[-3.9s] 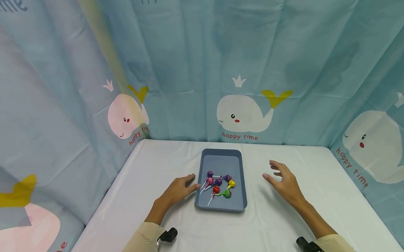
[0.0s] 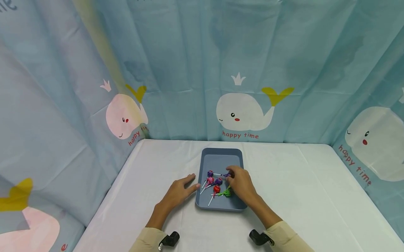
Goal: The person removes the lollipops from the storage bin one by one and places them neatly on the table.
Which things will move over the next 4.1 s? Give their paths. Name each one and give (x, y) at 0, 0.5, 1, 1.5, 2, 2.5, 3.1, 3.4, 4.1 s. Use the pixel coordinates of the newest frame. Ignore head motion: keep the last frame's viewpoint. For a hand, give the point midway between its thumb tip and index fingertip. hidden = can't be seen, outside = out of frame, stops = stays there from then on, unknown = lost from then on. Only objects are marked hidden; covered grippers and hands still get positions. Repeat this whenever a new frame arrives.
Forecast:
purple lollipop: (227, 175) (237, 170) (248, 171) (260, 172) (269, 173) (273, 176) stops
right hand: (223, 175) (232, 171) (245, 172) (258, 173) (267, 174) (272, 177) (274, 179) (274, 178) (271, 173)

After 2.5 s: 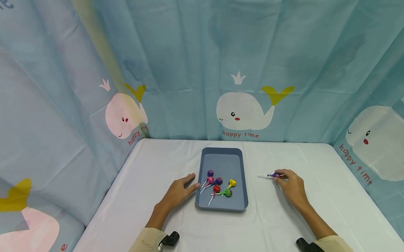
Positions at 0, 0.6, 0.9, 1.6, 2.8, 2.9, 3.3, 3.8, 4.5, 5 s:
right hand: (273, 176) (274, 179) (274, 178) (271, 173) (244, 176) (242, 177) (234, 177) (225, 178) (223, 184) (222, 186)

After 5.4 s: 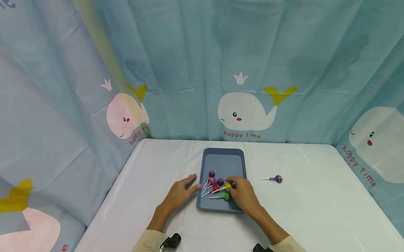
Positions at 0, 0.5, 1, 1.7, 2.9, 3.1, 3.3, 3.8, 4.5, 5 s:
yellow lollipop: (227, 186) (232, 184) (239, 182) (253, 183) (276, 185) stops
right hand: (222, 187) (228, 185) (236, 184) (250, 184) (274, 188) (277, 189) (279, 189) (278, 189) (280, 188) (275, 181)

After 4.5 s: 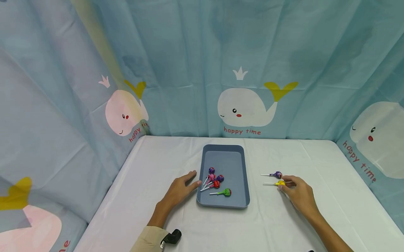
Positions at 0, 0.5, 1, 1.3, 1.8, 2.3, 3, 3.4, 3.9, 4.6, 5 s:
right hand: (279, 184) (274, 178) (267, 178) (260, 178) (249, 180) (241, 181) (229, 183) (224, 184) (221, 185) (219, 192) (218, 193)

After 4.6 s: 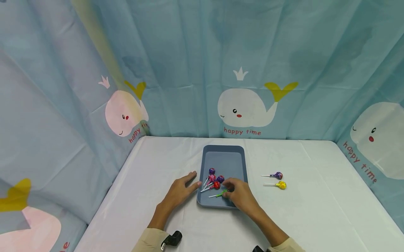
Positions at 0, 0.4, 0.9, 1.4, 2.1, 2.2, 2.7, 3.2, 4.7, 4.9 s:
green lollipop: (224, 194) (224, 193) (225, 189) (234, 186) (248, 184) (251, 183) (261, 183) (271, 185) (279, 192) (279, 192)
right hand: (219, 192) (218, 193) (220, 191) (231, 187) (246, 185) (248, 185) (259, 184) (270, 186) (281, 194) (281, 194)

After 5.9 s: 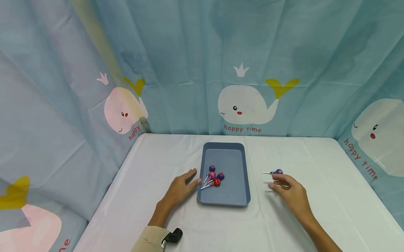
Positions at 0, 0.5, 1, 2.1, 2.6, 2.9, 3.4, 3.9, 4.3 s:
right hand: (269, 181) (255, 180) (242, 180) (222, 178) (219, 176) stops

